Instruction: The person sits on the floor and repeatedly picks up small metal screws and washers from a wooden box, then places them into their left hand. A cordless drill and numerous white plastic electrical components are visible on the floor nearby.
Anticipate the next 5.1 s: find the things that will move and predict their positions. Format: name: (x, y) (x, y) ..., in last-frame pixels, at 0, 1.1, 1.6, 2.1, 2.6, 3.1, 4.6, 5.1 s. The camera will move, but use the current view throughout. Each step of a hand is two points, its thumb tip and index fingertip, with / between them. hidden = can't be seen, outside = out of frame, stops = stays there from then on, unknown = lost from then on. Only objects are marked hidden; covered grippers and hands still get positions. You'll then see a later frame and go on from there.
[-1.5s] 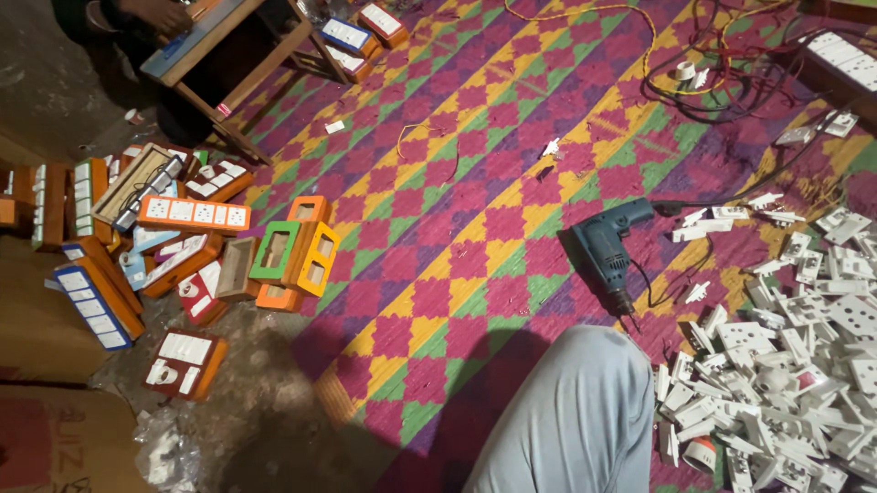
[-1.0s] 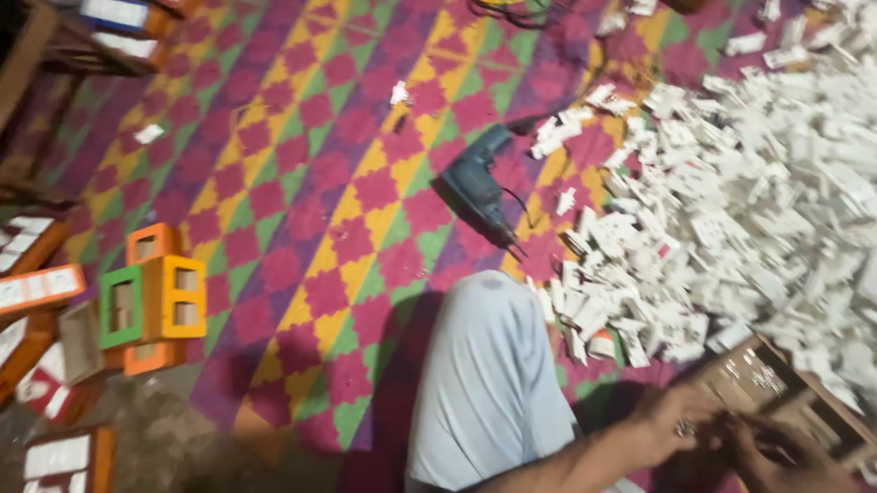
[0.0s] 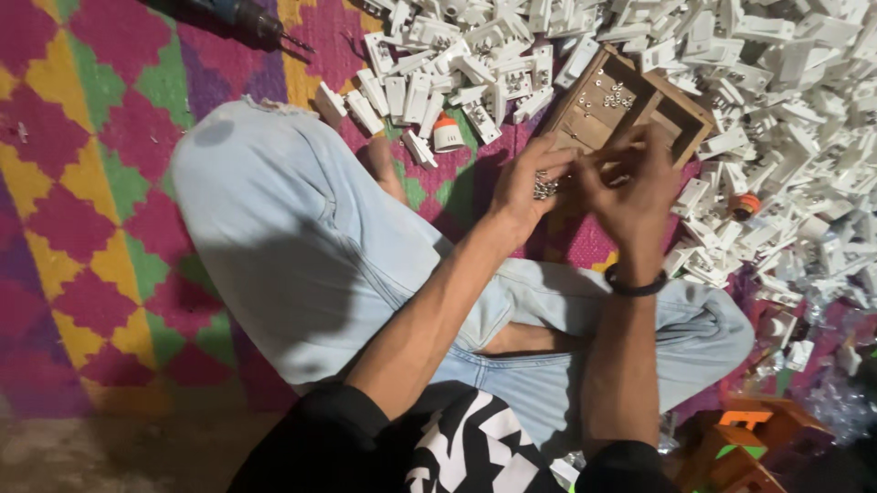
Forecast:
handful of small metal screws and nuts: (545, 185) (540, 193) (543, 182) (544, 193) hidden hidden (458, 137) (469, 137)
left hand: (545, 139)/(566, 144) (542, 149)/(574, 156) (538, 145)/(570, 143) (547, 143)/(581, 152) (564, 159)/(573, 154) (540, 131)/(570, 158) (426, 95)/(456, 70) (435, 92)/(477, 68)
right hand: (589, 159)/(631, 146) (595, 181)/(601, 167) (572, 176)/(577, 162) (597, 155)/(635, 147) (578, 160)/(620, 155) (581, 158)/(629, 150) (539, 171)/(544, 152) (546, 155)/(552, 149)

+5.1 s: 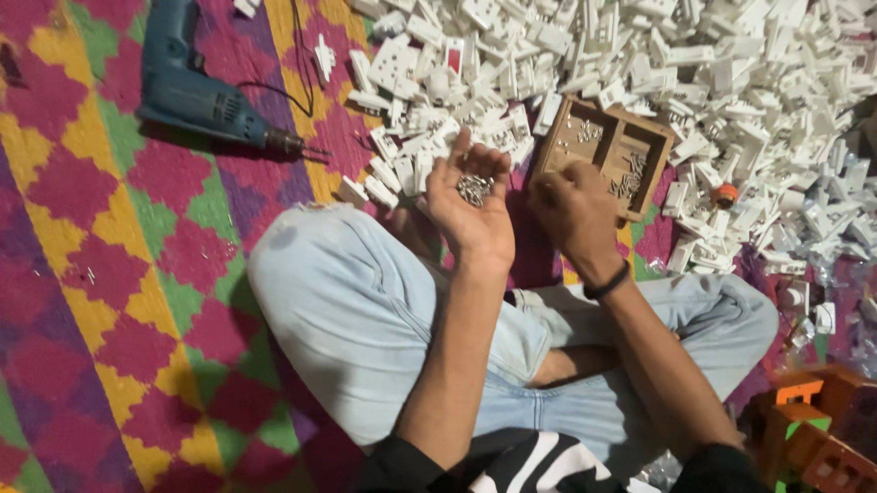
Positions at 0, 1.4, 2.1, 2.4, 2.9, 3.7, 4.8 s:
handful of small metal screws and nuts: (474, 189) (553, 174) (541, 215) (539, 216) (534, 214) (505, 219) (521, 215)
left hand: (438, 159)/(468, 132) (568, 171)/(563, 145) (528, 179)/(562, 177) (525, 179)/(555, 179) (522, 177)/(551, 176) (499, 183)/(529, 181) (508, 174)/(545, 176)
right hand: (542, 189)/(547, 182) (563, 164)/(563, 162) (580, 189)/(616, 175) (583, 184)/(621, 170) (580, 182)/(620, 165) (529, 224)/(534, 201) (560, 193)/(593, 177)

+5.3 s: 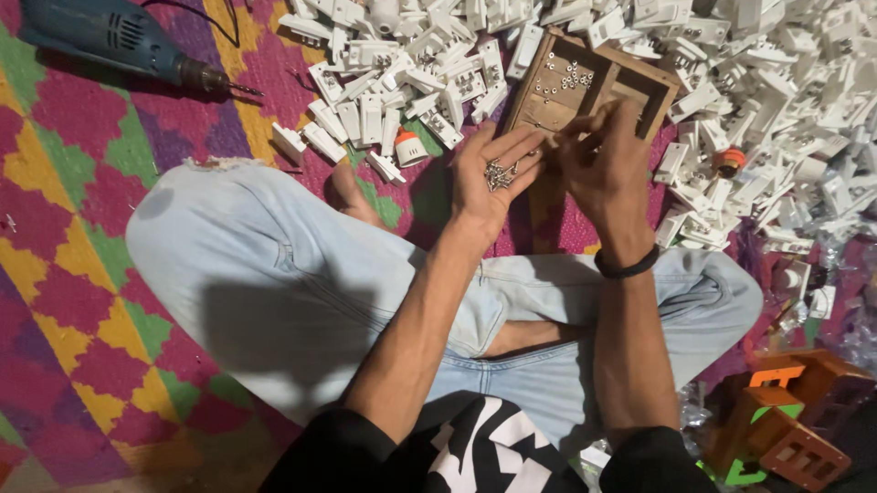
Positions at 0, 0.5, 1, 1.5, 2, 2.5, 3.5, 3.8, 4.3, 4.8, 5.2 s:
left hand: (486, 128)/(528, 129) (483, 127)/(524, 129) (490, 131)/(524, 127) (487, 131)/(525, 128) (487, 129)/(524, 127) (483, 128)/(517, 125) (537, 144)/(543, 141) (533, 140)/(540, 137) (528, 140)/(536, 138) stops
right hand: (549, 139)/(584, 130) (606, 128)/(628, 121) (539, 158)/(546, 144) (543, 152)/(549, 145) (546, 144)/(551, 138) (549, 163)/(555, 151) (551, 151)/(558, 138) (565, 149)/(560, 144) (580, 143)/(556, 138) (573, 142)/(555, 137) (584, 143)/(563, 137)

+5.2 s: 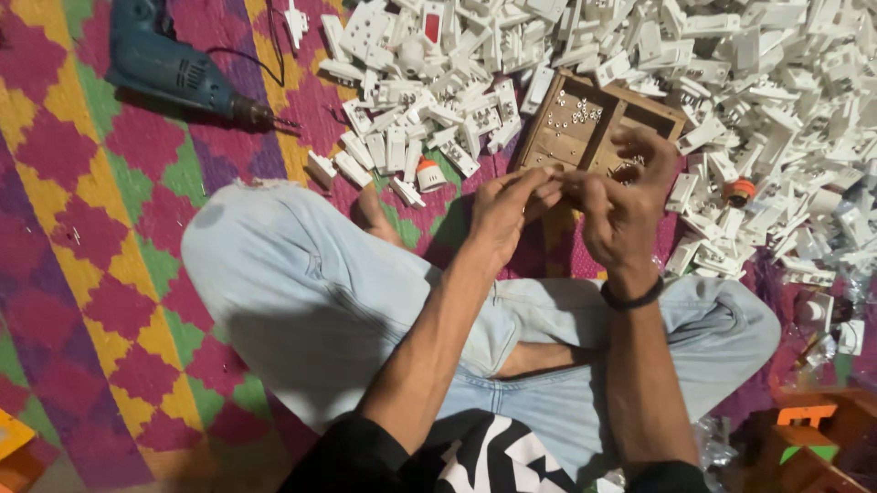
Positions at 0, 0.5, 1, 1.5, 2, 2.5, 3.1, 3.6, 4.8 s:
left hand: (542, 175)/(553, 171) (542, 173)/(550, 169) (504, 154)/(546, 161) (500, 156)/(538, 162) (503, 156)/(539, 161) (503, 155)/(539, 160) (507, 155)/(535, 155) (512, 155)/(546, 160) (514, 153)/(548, 155)
right hand: (593, 170)/(573, 166) (564, 178)/(571, 164) (564, 177)/(597, 159) (557, 178)/(587, 158) (564, 166)/(598, 150) (599, 162)/(626, 147) (548, 197)/(550, 183) (546, 188)/(565, 170) (559, 177)/(595, 153)

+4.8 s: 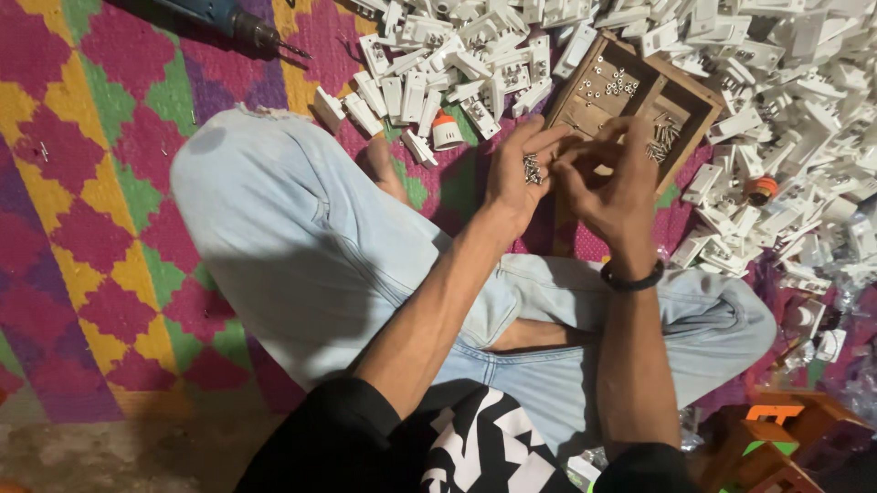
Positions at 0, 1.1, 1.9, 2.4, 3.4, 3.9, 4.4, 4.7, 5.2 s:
left hand: (532, 122)/(566, 129) (513, 114)/(550, 113) (522, 120)/(559, 127) (520, 119)/(555, 124) (524, 117)/(570, 128) (524, 120)/(568, 129) (521, 119)/(561, 128) stops
right hand: (578, 154)/(622, 132) (564, 195)/(575, 197) (570, 147)/(606, 133) (577, 146)/(624, 134) (551, 175)/(555, 164) (578, 156)/(578, 144) (581, 146)/(605, 133) (581, 143)/(612, 133) (621, 143)/(644, 130)

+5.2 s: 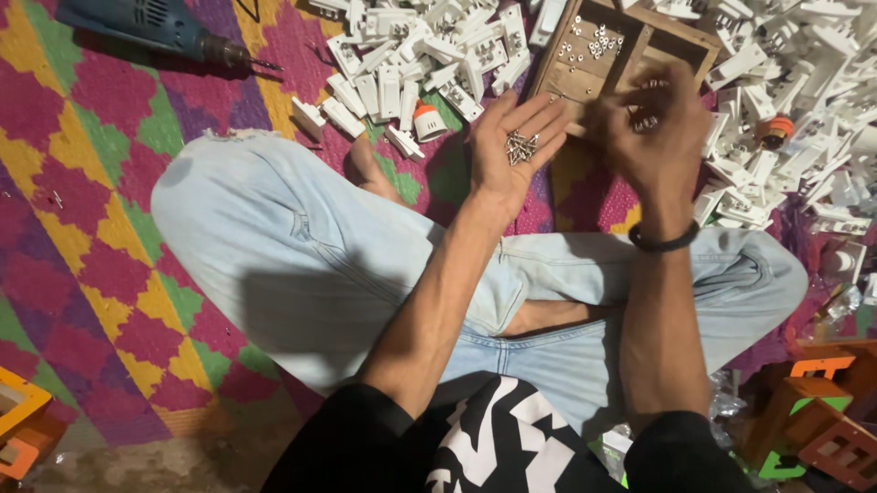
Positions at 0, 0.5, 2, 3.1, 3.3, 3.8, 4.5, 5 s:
handful of small metal screws and nuts: (521, 147) (519, 152) (527, 165) (537, 150) (535, 150) (532, 153) (541, 154) (538, 146)
left hand: (505, 97)/(548, 97) (509, 103)/(555, 105) (534, 124)/(557, 116) (529, 108)/(556, 103) (525, 103)/(560, 102) (525, 103)/(563, 102) (546, 112)/(569, 107) (539, 105)/(564, 97)
right hand: (617, 104)/(639, 87) (539, 160)/(542, 142) (556, 139)/(562, 123) (587, 114)/(627, 92) (623, 102)/(664, 87) (549, 160)/(551, 138) (579, 135)/(588, 120) (558, 141)/(566, 116)

